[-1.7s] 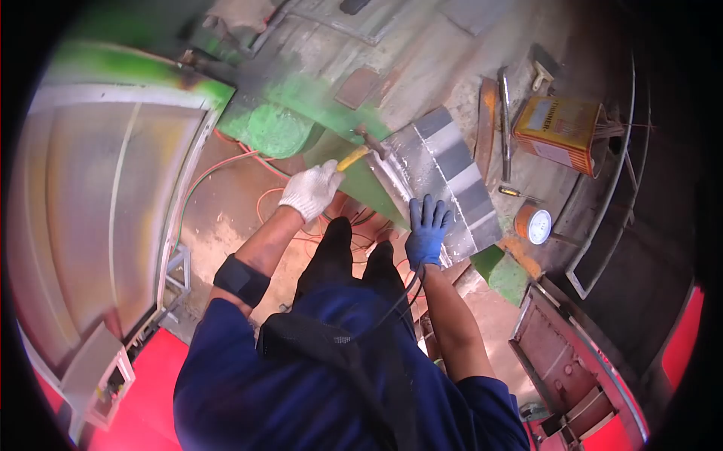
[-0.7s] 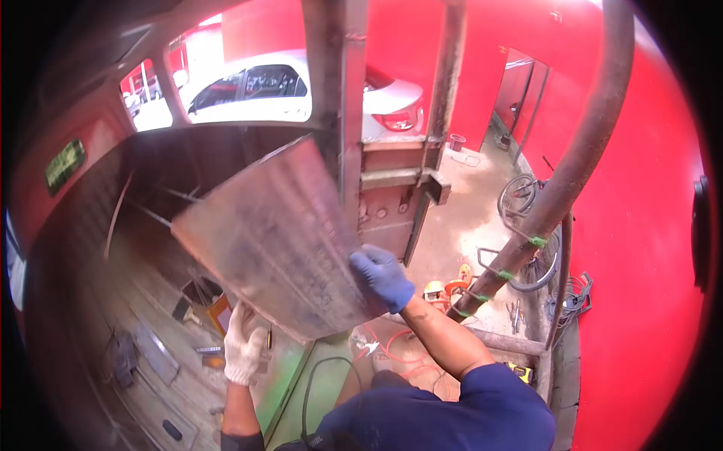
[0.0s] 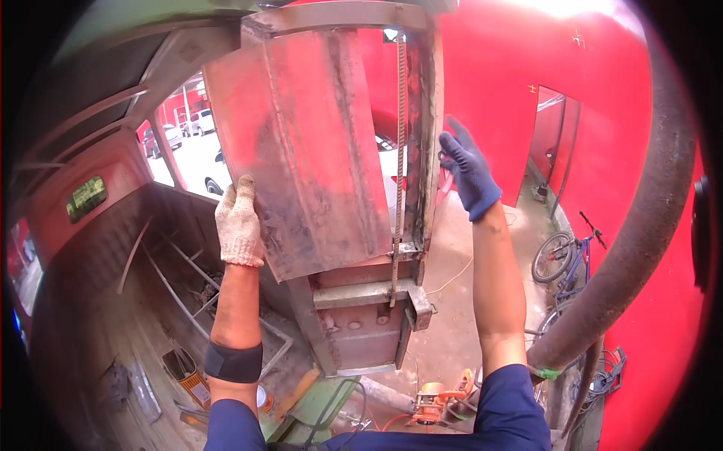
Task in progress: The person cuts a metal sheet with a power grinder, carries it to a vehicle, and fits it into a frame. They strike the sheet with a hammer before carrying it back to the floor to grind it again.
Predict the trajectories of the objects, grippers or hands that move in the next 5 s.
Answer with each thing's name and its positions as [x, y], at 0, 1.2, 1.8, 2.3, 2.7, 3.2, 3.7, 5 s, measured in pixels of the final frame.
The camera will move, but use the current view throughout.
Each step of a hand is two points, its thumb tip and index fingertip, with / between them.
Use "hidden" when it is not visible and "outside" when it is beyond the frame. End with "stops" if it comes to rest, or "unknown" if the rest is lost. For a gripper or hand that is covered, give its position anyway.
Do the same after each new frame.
rectangular metal sheet: [303, 158] [327, 149] [337, 155] [333, 145] [333, 147] [335, 145] [338, 142] [334, 171]
left hand: [245, 171]/[254, 176] [271, 150]/[273, 155] [275, 148]/[280, 157] [266, 148]/[266, 159] [269, 149]/[265, 161] [269, 147]/[256, 156] [272, 146]/[259, 160] [278, 165]/[255, 163]
right hand: [444, 130]/[444, 118] [418, 146]/[408, 151] [412, 153]/[406, 150] [426, 136]/[407, 138] [420, 106]/[404, 115] [424, 104]/[403, 115] [423, 106]/[404, 115] [408, 123]/[403, 122]

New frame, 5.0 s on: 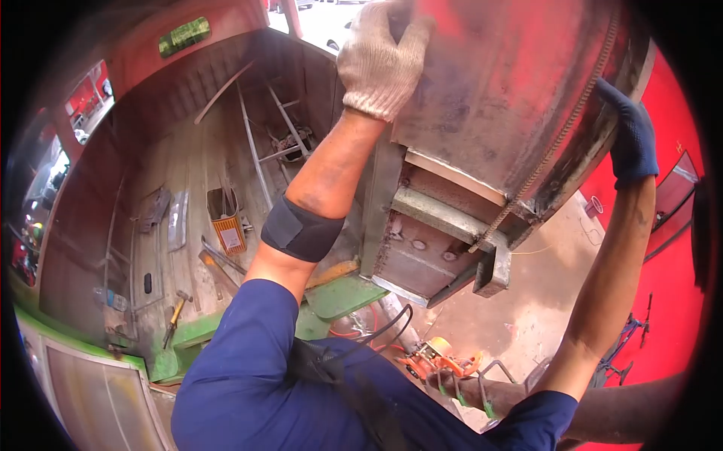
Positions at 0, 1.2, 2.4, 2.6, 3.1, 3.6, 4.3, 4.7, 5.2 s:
rectangular metal sheet: [497, 68] [499, 93] [491, 105] [511, 87] [575, 104] [547, 59] [540, 55] [537, 42] [523, 46]
yellow-handled hammer: [176, 312] [176, 312] [176, 312] [176, 312] [176, 312] [181, 291] [350, 112] [324, 84] outside
left hand: [429, 22]/[396, 10] [478, 133]/[515, 82] [428, 39]/outside [291, 132]/[275, 99] [193, 321]/[185, 320] [183, 308]/[179, 307] [336, 153]/[340, 131] [321, 126]/[323, 103] [284, 18]/[286, 10]
right hand: [601, 75]/[592, 71] [597, 79]/[591, 76] [538, 170]/[561, 163] [548, 177]/[551, 182] [575, 182]/[576, 177] [545, 175]/[565, 174] [542, 177]/[565, 171] [545, 177]/[562, 171] [542, 177]/[559, 172]

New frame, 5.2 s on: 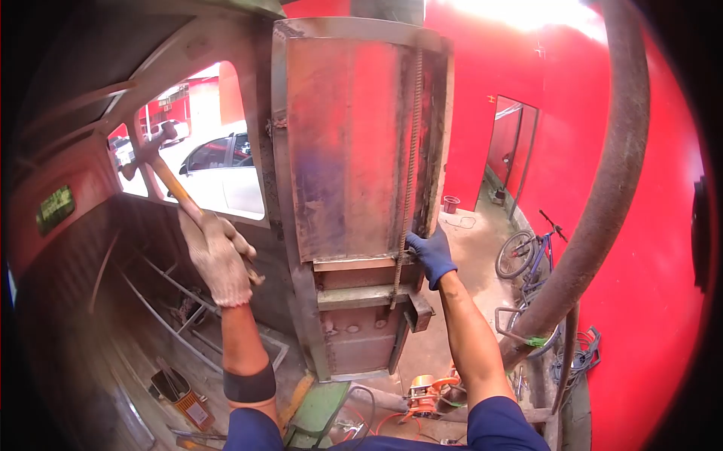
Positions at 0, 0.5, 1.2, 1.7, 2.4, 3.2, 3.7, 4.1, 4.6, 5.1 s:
rectangular metal sheet: [352, 152] [344, 148] [350, 167] [347, 183] [348, 169] [351, 186] [343, 188] [346, 190] [356, 172] [363, 145]
yellow-handled hammer: [166, 177] [252, 109] [174, 173] [202, 235] [215, 264] [363, 290] [357, 276] [352, 272] [227, 281] [278, 259]
left hand: [216, 207]/[203, 195] [255, 149]/[252, 139] [217, 200]/[217, 192] [238, 268]/[224, 253] [259, 292]/[244, 277] [333, 310]/[358, 289] [329, 307]/[350, 286] [322, 300]/[346, 277] [262, 302]/[235, 287] [287, 296]/[268, 268]
right hand: [404, 229]/[412, 217] [404, 232]/[413, 215] [408, 230]/[420, 215] [408, 236]/[409, 223] [405, 237]/[413, 224] [407, 217]/[413, 200] [408, 214]/[421, 202] [407, 217]/[420, 205] [409, 217]/[417, 209] [415, 215]/[421, 207]

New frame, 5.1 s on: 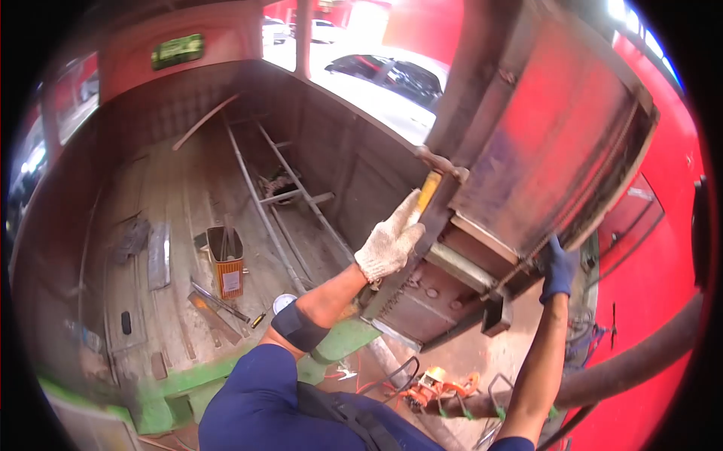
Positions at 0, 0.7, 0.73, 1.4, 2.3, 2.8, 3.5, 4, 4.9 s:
rectangular metal sheet: [542, 141] [545, 144] [545, 145] [542, 147] [552, 152] [551, 147] [558, 150] [569, 144] [559, 141]
yellow-handled hammer: [429, 189] [507, 49] [506, 47] [513, 33] [491, 140] [516, 146] [592, 101] [576, 108] [516, 42]
left hand: [419, 227]/[413, 192] [513, 89]/[491, 53] [510, 83]/[487, 49] [517, 70]/[492, 31] [473, 179]/[483, 138] [485, 183]/[510, 147] [556, 124]/[585, 95] [549, 133]/[572, 103] [513, 98]/[502, 39]
right hand: [552, 230]/[557, 227] [548, 231]/[555, 228] [548, 231]/[555, 227] [545, 232]/[557, 223] [595, 206]/[584, 185] [627, 139]/[603, 135] [621, 139]/[602, 133] [625, 141]/[609, 137] [619, 157]/[606, 150]

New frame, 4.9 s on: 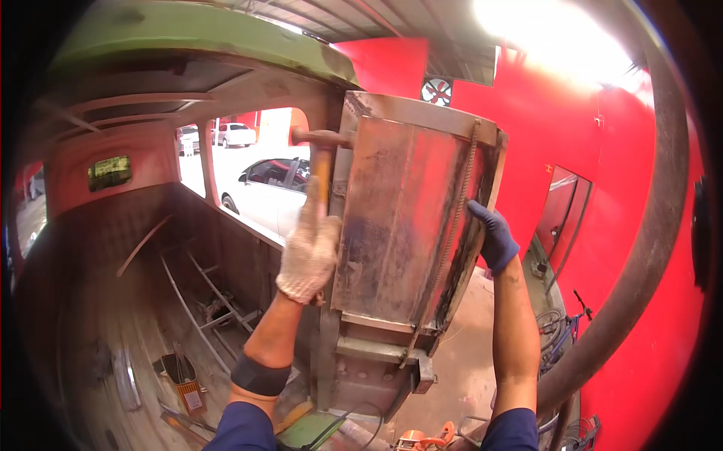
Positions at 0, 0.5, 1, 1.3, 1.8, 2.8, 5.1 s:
rectangular metal sheet: [401, 223] [391, 254] [386, 264] [389, 256] [396, 224] [402, 233] [421, 237]
yellow-handled hammer: [322, 169] [303, 254] [290, 302] [301, 307] [371, 332] [337, 317] [308, 213]
left hand: [331, 219]/[308, 174] [309, 283]/[294, 252] [304, 331]/[281, 304] [312, 338]/[294, 309] [351, 346]/[381, 333] [326, 339]/[341, 321] [311, 221]/[317, 236]
right hand: [474, 200]/[462, 200] [450, 268]/[446, 260] [427, 308]/[434, 299] [427, 308]/[434, 301] [425, 309]/[442, 299] [482, 192]/[509, 172] [466, 298]/[460, 295]

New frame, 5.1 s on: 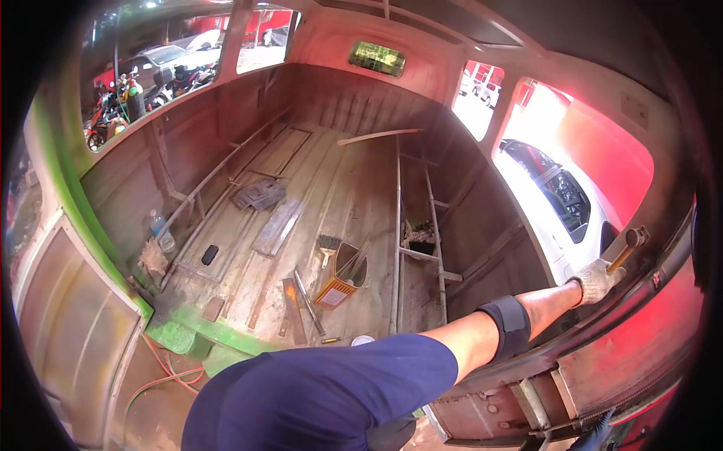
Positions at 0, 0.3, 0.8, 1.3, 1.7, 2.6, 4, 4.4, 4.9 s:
rectangular metal sheet: [633, 344] [631, 349] [616, 345] [617, 334] [620, 329] [622, 326] [622, 353] [605, 358] [605, 384]
yellow-handled hammer: [622, 257] [623, 256] [600, 261] [589, 250] [598, 254] [597, 248] [602, 262] [610, 254] [602, 265]
left hand: [622, 269]/[610, 282] [620, 267]/[611, 276] [615, 271]/[602, 283] [599, 265]/[590, 280] [610, 268]/[599, 282] [609, 266]/[597, 275] [615, 279]/[601, 289] [625, 275]/[604, 285] [606, 281]/[606, 272]
right hand: [600, 423]/[599, 415] [611, 417]/[603, 419] [592, 425]/[590, 425] [589, 429]/[593, 423] [579, 431]/[582, 430] [578, 436]/[576, 440] [576, 434]/[579, 432] [574, 434]/[566, 439] [582, 433]/[583, 433]

